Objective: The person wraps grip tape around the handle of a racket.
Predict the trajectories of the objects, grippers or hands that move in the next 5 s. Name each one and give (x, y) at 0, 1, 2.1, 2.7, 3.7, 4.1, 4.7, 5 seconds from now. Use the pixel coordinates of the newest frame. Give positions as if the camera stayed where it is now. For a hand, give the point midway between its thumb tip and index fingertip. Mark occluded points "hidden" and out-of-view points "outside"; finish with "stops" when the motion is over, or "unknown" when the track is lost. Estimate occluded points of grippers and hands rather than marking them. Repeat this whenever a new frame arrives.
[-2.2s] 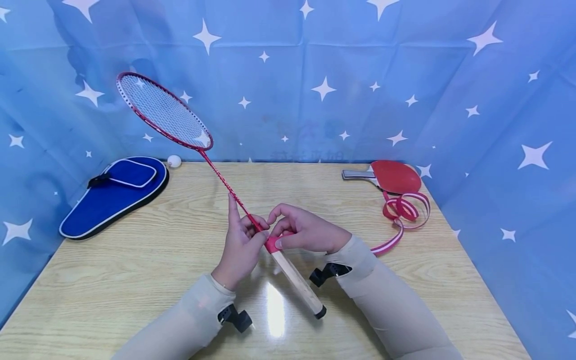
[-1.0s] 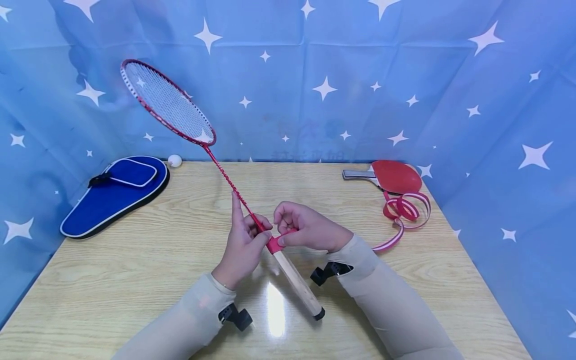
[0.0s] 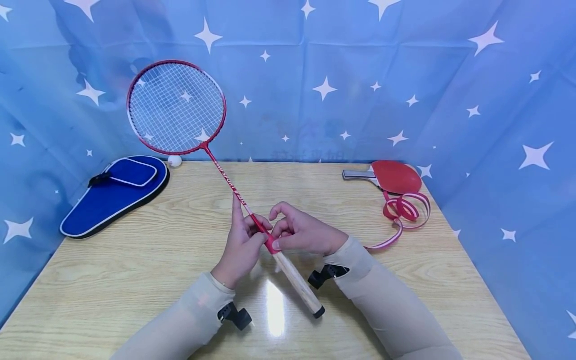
pink grip tape: (390, 242) (389, 241) (387, 236) (386, 232) (380, 220) stops

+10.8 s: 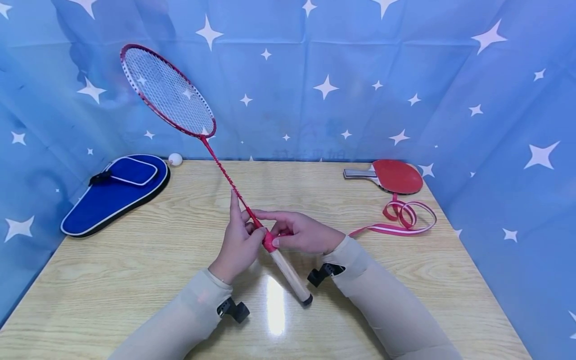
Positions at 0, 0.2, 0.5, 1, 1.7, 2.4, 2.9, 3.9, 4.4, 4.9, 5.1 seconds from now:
pink grip tape: (385, 229) (385, 229) (385, 229) (386, 230) (387, 232) (388, 234) (389, 236) stops

